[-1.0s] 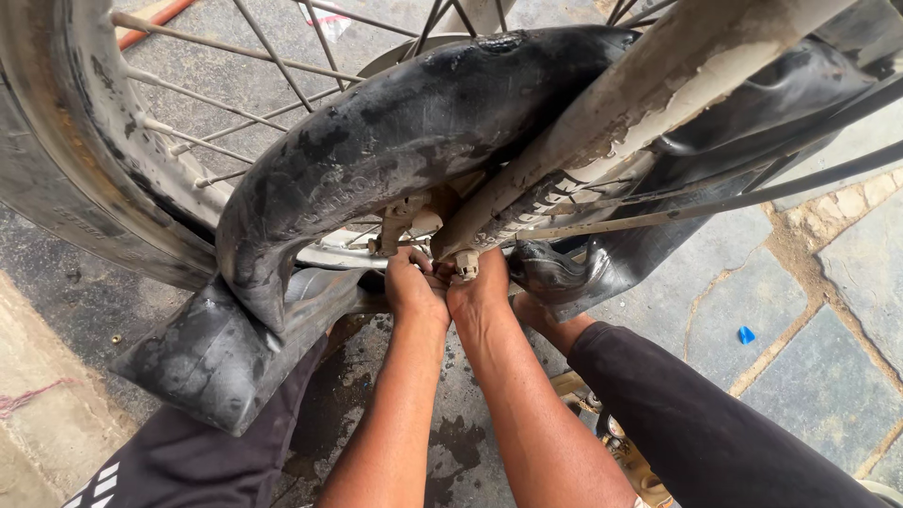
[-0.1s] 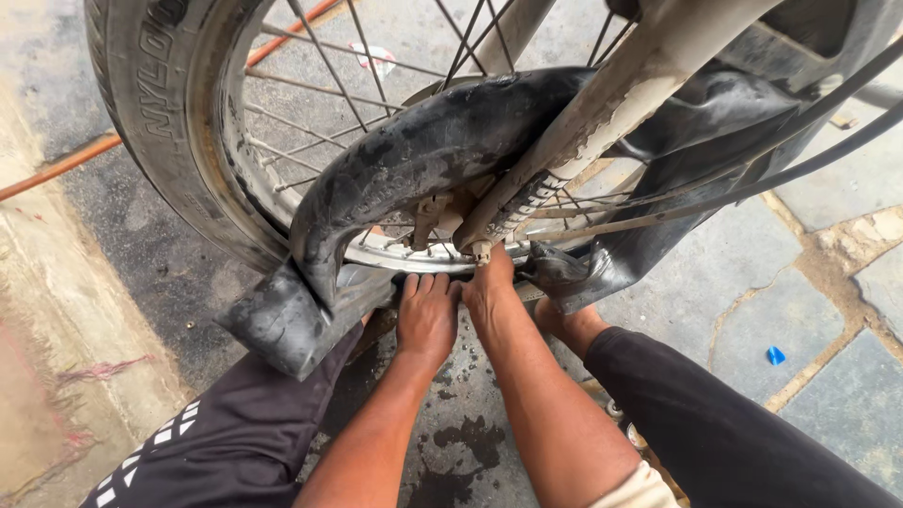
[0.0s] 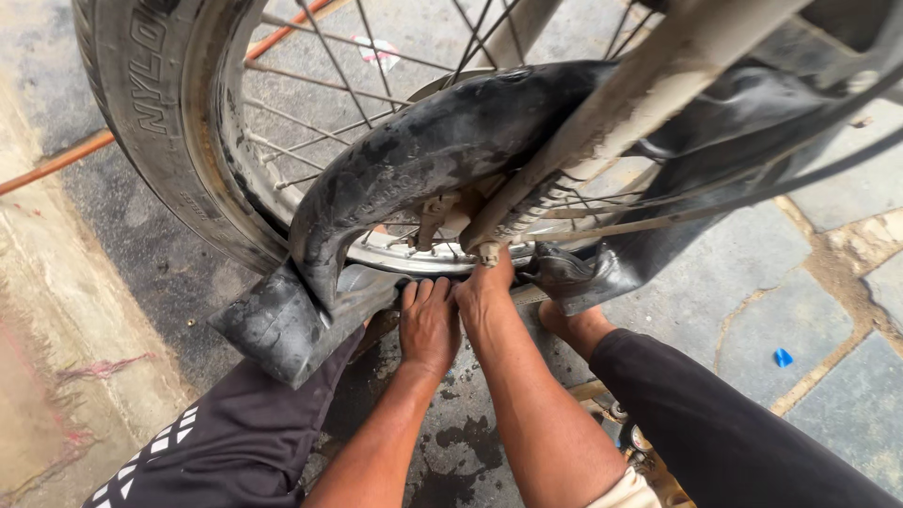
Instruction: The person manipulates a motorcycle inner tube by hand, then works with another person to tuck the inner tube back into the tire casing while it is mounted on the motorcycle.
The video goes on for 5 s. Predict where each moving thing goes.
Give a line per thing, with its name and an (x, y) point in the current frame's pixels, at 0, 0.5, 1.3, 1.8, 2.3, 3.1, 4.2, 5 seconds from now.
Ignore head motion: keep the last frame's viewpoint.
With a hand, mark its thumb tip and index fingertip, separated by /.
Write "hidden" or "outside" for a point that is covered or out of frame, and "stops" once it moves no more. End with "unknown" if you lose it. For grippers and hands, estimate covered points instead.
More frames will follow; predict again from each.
spoked motorcycle wheel with tire: (409, 141) (415, 138) (416, 139) (410, 123) (432, 129) (441, 125) (453, 78) (448, 87)
left hand: (453, 296)/(457, 293) (450, 292)/(452, 288) (452, 279)/(453, 273) (446, 276)/(446, 271) (446, 282)/(448, 279) (443, 279)/(448, 272) (431, 272)/(438, 260) outside
right hand: (484, 223)/(473, 227) (501, 223)/(487, 222) (501, 221)/(481, 218) (505, 225)/(483, 218) (470, 224)/(472, 226) (496, 223)/(483, 221) (461, 233)/(454, 221) (434, 249)/(440, 242)

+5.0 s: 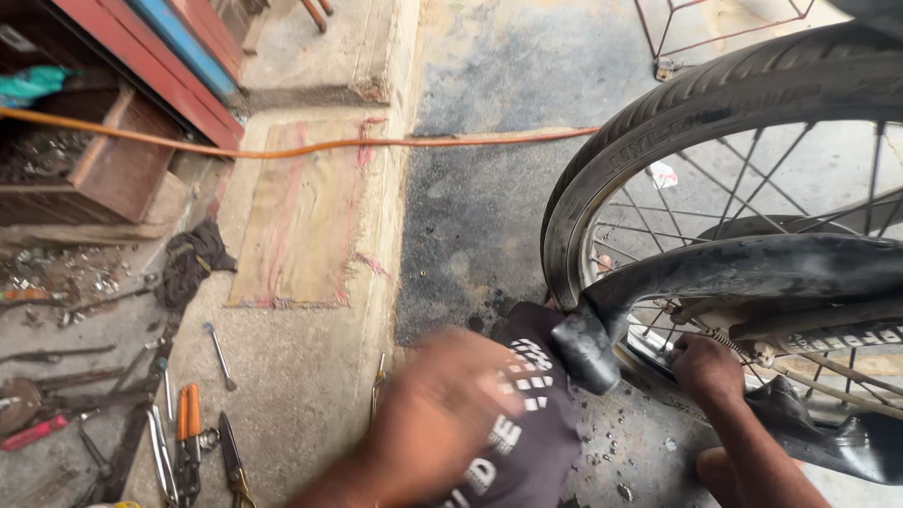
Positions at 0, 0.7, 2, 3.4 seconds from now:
spoked motorcycle wheel with tire: (762, 247) (800, 273) (741, 249) (767, 259)
left hand: (481, 397)/(492, 377) (479, 475)/(471, 473) (493, 349)/(488, 352) unknown
right hand: (672, 351)/(677, 350) (719, 387)/(726, 370) (583, 423)/(582, 419) (696, 338)/(707, 338)

